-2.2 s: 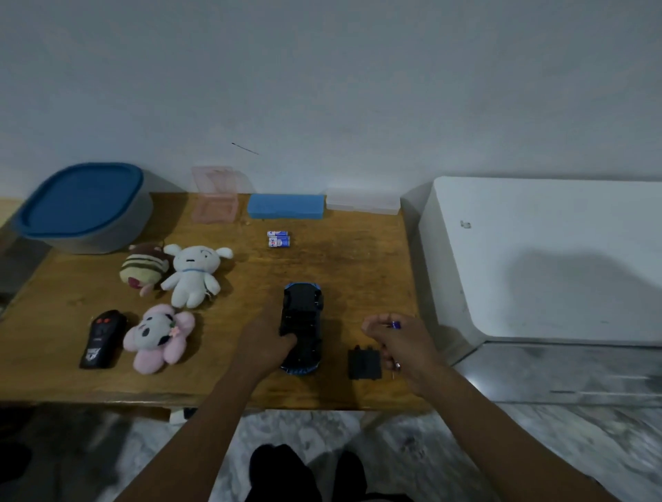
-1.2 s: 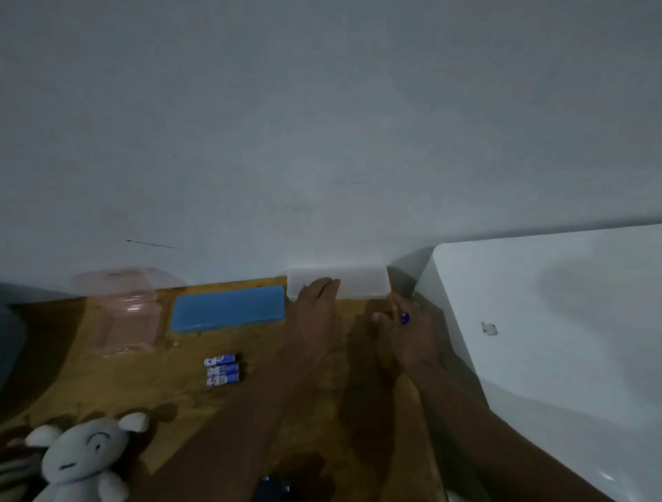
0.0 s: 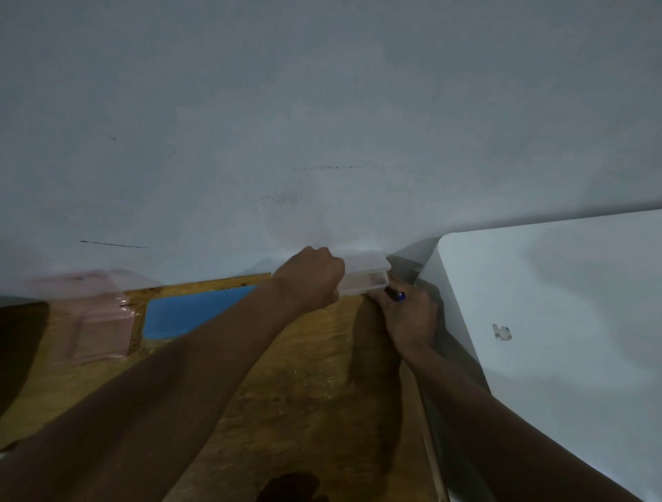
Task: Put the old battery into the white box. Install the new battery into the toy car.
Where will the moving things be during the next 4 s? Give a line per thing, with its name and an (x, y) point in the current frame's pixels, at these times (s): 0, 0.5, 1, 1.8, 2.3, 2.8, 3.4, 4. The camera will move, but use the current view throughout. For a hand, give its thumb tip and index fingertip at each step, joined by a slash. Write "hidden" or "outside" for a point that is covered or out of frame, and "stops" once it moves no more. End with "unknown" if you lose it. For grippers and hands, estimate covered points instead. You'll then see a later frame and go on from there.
blue toy car: (268, 490) (268, 490) (268, 490) (268, 490) (268, 490) (268, 490) (268, 490) (283, 453)
blue battery: (397, 295) hidden hidden (346, 297) hidden hidden hidden hidden
translucent white box: (341, 276) (330, 293) (322, 294) (340, 287) (333, 287) stops
left hand: (327, 278)/(323, 276) (331, 263)/(335, 256) (326, 256)/(324, 259) (324, 289)/(337, 272) (294, 304)/(298, 285) (289, 330)/(293, 314) (279, 360)/(279, 333) outside
right hand: (375, 286)/(382, 280) (339, 306)/(349, 294) (322, 297)/(323, 277) (372, 289)/(372, 265) (381, 287)/(379, 276) (379, 299)/(379, 278) (354, 363)/(362, 328) outside

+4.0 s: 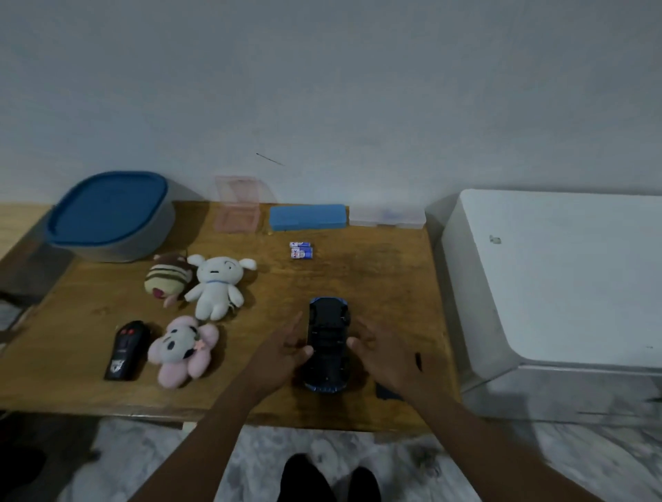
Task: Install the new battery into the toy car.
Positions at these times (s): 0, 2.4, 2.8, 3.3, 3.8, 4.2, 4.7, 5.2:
blue toy car: (327, 345) (279, 247) (280, 252) (292, 286) (313, 282) (313, 279) (312, 285) (317, 287)
blue and white battery: (301, 244) (313, 249) (324, 249) (308, 275) (316, 268) (307, 264) (310, 272) (315, 272)
blue and white battery: (301, 250) hidden (341, 258) (347, 278) (347, 262) (336, 260) (347, 271) (349, 268)
blue and white battery: (301, 256) hidden (346, 258) (354, 284) (352, 267) (340, 265) (355, 273) (371, 282)
left hand: (312, 349)/(300, 310) (280, 267)/(253, 211) (273, 279)/(257, 212) (277, 321)/(272, 239) (303, 317)/(292, 235) (307, 317)/(296, 232) (292, 324)/(296, 235) (294, 323)/(306, 243)
right hand: (348, 337)/(355, 313) (310, 229)/(306, 227) (323, 231)/(319, 236) (315, 270)/(316, 272) (323, 257)/(324, 262) (310, 255)/(316, 261) (329, 241)/(325, 255) (340, 251)/(335, 249)

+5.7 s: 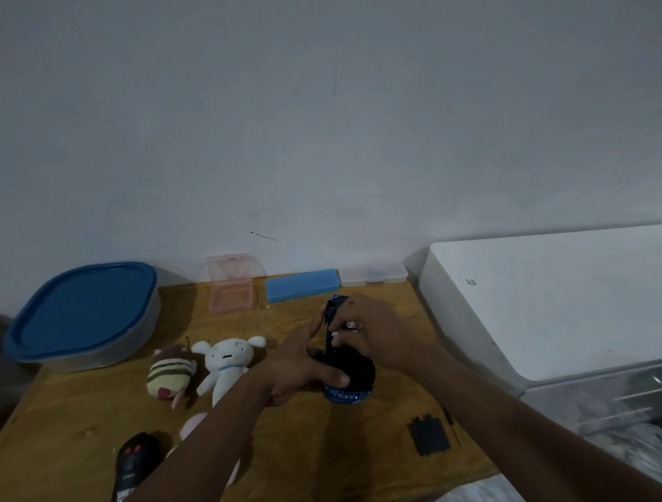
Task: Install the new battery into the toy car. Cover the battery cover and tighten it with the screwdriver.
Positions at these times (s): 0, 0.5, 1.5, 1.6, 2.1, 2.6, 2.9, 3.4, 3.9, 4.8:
blue toy car: (348, 352) (344, 354) (333, 340) (330, 340) (333, 342) (337, 352) (346, 380) (379, 423) (395, 437) (376, 389)
blue and white battery: hidden hidden (332, 324) (329, 326) (332, 329) (336, 339) (346, 367) (376, 409) (391, 425) (368, 376)
blue and white battery: (351, 327) (336, 338) (333, 334) (329, 334) (332, 340) (335, 349) (346, 377) (378, 420) (393, 436) (375, 387)
blue and white battery: hidden hidden (335, 341) (331, 343) (329, 349) (336, 358) (346, 387) (380, 430) (397, 447) (377, 398)
black battery cover: (429, 436) (429, 436) (429, 436) (429, 436) (429, 436) (429, 436) (429, 436) (429, 436) (427, 431) (400, 371)
left hand: (342, 386)/(333, 310) (344, 391)/(325, 316) (341, 377)/(312, 305) (337, 377)/(308, 304) (329, 385)/(312, 301) (336, 395)/(316, 311) (346, 425)/(335, 336) (385, 469)/(355, 379) (407, 483)/(364, 396) (381, 440)/(353, 343)
right hand: (331, 335)/(332, 329) (341, 350)/(325, 333) (345, 321)/(355, 335) (342, 326)/(349, 340) (339, 345)/(357, 344) (348, 347)/(362, 348) (369, 374)/(376, 368) (455, 422)/(449, 422) (432, 439)/(432, 415) (417, 367)/(418, 362)

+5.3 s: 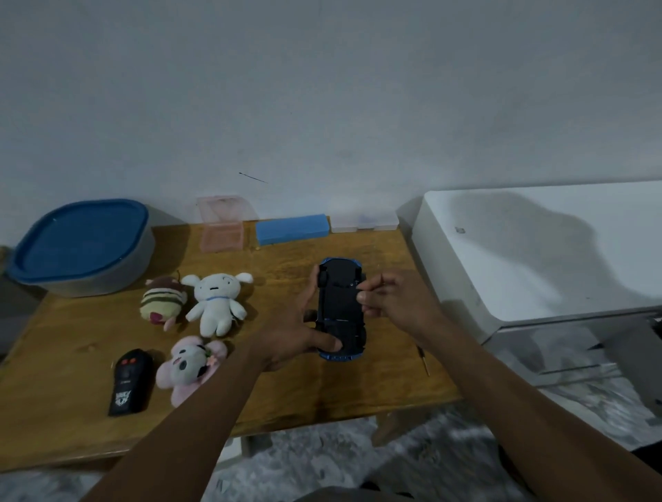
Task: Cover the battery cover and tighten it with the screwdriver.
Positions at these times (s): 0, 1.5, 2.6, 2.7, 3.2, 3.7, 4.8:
blue toy car: (340, 308) (340, 306) (350, 317) (354, 323) (376, 341) (381, 347) (375, 267)
black battery cover: (342, 307) (339, 304) (350, 315) (354, 320) (374, 339) (378, 347) (373, 264)
small black screwdriver: (423, 358) (423, 358) hidden hidden hidden (419, 352) (404, 215)
left hand: (338, 350)/(323, 266) (339, 349)/(320, 260) (347, 328)/(341, 273) (351, 334)/(343, 278) (376, 351)/(358, 292) (382, 358)/(361, 308) (371, 278)/(351, 217)
right hand: (359, 298)/(361, 292) (356, 295)/(355, 289) (358, 304)/(376, 291) (362, 309)/(381, 295) (387, 324)/(402, 313) (426, 347)/(431, 355) (414, 211)/(421, 196)

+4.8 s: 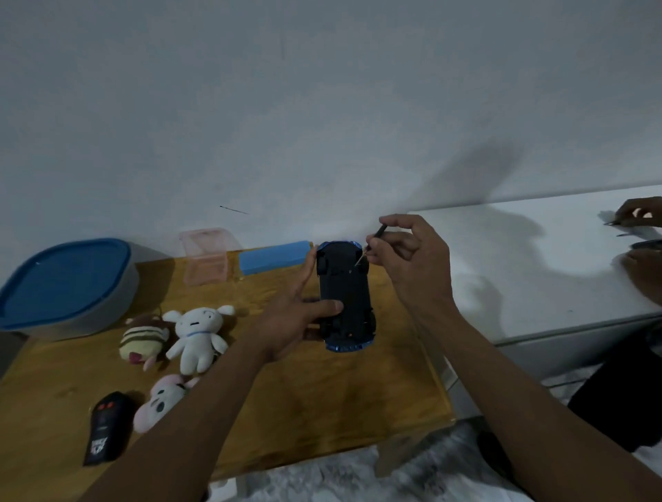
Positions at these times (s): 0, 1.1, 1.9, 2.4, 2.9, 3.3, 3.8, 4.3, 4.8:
blue toy car: (345, 296) (335, 298) (330, 307) (336, 312) (338, 312) (339, 313) stops
black battery cover: (345, 293) (335, 296) (330, 304) (336, 309) (338, 309) (339, 310) stops
small black screwdriver: (371, 243) (349, 250) hidden hidden hidden (347, 252) (346, 260) (348, 257) hidden
left hand: (342, 307)/(320, 247) (332, 308)/(311, 249) (326, 316)/(306, 258) (332, 320)/(312, 265) (334, 320)/(316, 262) (334, 323)/(317, 263) (334, 324)/(316, 267) stops
right hand: (376, 241)/(381, 225) (353, 248)/(352, 234) (348, 251)/(338, 234) (339, 262)/(331, 236) (350, 252)/(340, 230) (348, 251)/(349, 243) (345, 260)/(348, 251) stops

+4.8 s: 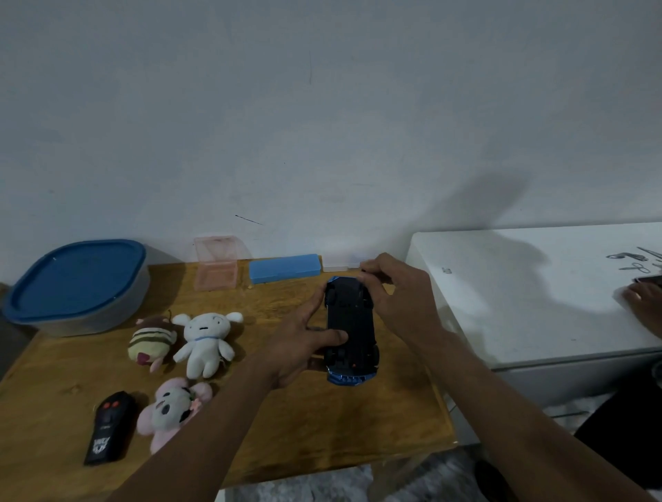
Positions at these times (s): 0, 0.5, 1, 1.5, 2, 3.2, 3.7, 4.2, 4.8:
blue toy car: (350, 330) (351, 333) (365, 348) (387, 372) (379, 406) (342, 379) (312, 347) (325, 348) (323, 389)
black battery cover: (350, 327) (351, 330) (365, 344) (387, 370) (379, 404) (342, 376) hidden hidden hidden
small black screwdriver: hidden hidden hidden (413, 320) (421, 404) stops
left hand: (345, 338)/(331, 282) (346, 340)/(333, 284) (360, 356)/(343, 299) (384, 383)/(365, 322) (379, 417)/(350, 362) (341, 393)/(338, 367) (308, 332)/(327, 337) (325, 352)/(322, 328) (317, 407)/(319, 377)
right hand: (361, 271)/(365, 270) (360, 274)/(369, 277) (380, 291)/(383, 290) (412, 307)/(412, 306) (414, 390)/(418, 390) (409, 360)/(412, 362) (313, 359)/(312, 344) (343, 355)/(341, 344) (333, 393)/(330, 375)

